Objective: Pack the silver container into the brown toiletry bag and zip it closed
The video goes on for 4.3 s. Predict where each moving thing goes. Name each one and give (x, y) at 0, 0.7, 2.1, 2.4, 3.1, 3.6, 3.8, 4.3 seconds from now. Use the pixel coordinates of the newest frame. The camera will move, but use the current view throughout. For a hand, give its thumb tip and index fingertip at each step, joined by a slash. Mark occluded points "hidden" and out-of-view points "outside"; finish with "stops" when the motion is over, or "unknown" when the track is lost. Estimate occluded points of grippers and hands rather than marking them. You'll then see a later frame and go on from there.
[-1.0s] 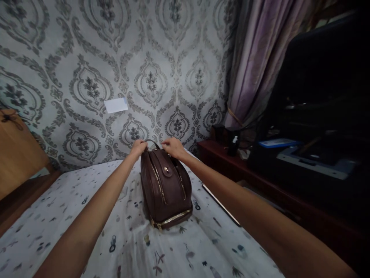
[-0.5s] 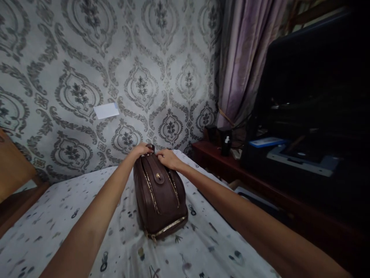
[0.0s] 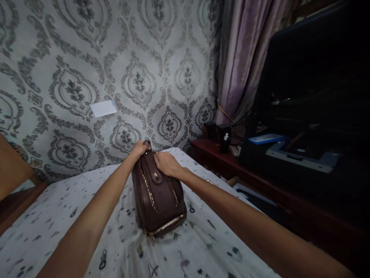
left hand: (150, 149)/(147, 149) (151, 147)/(148, 149) (139, 151)/(137, 153) (139, 149)/(139, 152) (149, 151)/(147, 151) (155, 151)/(151, 151) (154, 150)/(151, 149) (155, 151)/(152, 152)
right hand: (156, 157)/(156, 162) (153, 158)/(155, 161) (142, 169)/(143, 163) (141, 171)/(142, 162) (143, 173)/(143, 160) (151, 168)/(154, 160) (150, 169)/(154, 162) (160, 162)/(155, 157)

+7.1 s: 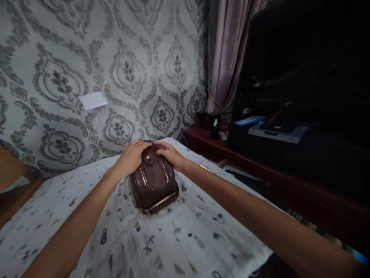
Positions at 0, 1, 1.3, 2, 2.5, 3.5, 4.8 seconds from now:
left hand: (139, 152)/(153, 146) (143, 142)/(145, 137) (145, 140)/(146, 141) (146, 136)/(145, 141) (148, 137)/(145, 142) (133, 137)/(132, 142) unknown
right hand: (156, 153)/(152, 144) (148, 152)/(147, 147) (148, 152)/(148, 147) (148, 153)/(149, 147) (149, 153)/(149, 147) (149, 153)/(149, 147) (155, 152)/(154, 147)

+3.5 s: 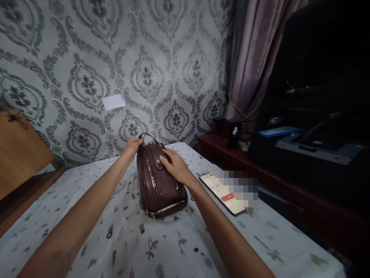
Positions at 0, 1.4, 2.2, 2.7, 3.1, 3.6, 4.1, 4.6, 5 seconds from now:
right hand: (160, 157)/(160, 150) (166, 156)/(165, 151) (166, 166)/(167, 154) (166, 166)/(167, 153) (166, 167)/(165, 154) (155, 173)/(151, 163) (154, 173)/(150, 163) (169, 166)/(164, 160) (170, 167)/(165, 158)

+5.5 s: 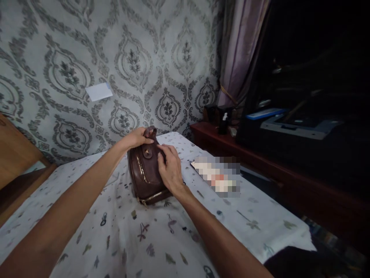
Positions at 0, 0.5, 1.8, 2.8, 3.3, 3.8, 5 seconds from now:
left hand: (154, 143)/(149, 139) (154, 134)/(149, 136) (155, 141)/(150, 141) (136, 143)/(131, 149) (138, 147)/(135, 152) (153, 145)/(153, 140) (158, 142)/(151, 144)
right hand: (161, 154)/(155, 146) (159, 161)/(156, 149) (163, 157)/(160, 146) (143, 172)/(136, 161) (157, 163)/(148, 158) (162, 160)/(161, 152) (153, 162)/(162, 147)

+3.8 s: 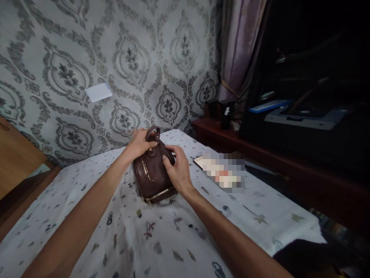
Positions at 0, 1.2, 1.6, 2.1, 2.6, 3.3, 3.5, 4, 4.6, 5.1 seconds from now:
left hand: (156, 143)/(156, 138) (161, 140)/(153, 142) (161, 141)/(154, 142) (142, 146)/(135, 150) (140, 148)/(135, 152) (142, 152)/(138, 155) (150, 148)/(148, 144) (161, 141)/(156, 147) (161, 144)/(158, 149) (165, 151)/(160, 156)
right hand: (166, 157)/(164, 149) (156, 160)/(164, 144) (157, 159)/(165, 144) (143, 175)/(141, 166) (144, 175)/(141, 165) (151, 169)/(148, 159) (171, 163)/(167, 155) (167, 164)/(175, 150) (164, 166)/(170, 152) (167, 163)/(169, 150)

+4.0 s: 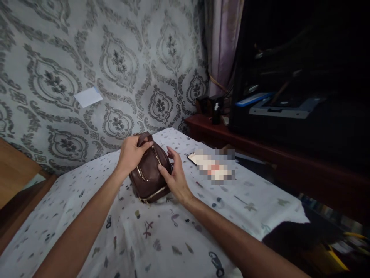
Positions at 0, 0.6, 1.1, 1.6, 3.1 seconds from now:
left hand: (152, 142)/(148, 148) (152, 145)/(149, 150) (156, 151)/(152, 156) (144, 154)/(143, 151) (136, 166)/(134, 170)
right hand: (160, 164)/(167, 149) (157, 165)/(162, 151) (159, 162)/(161, 149) (160, 167)/(160, 152) (151, 177)/(147, 173)

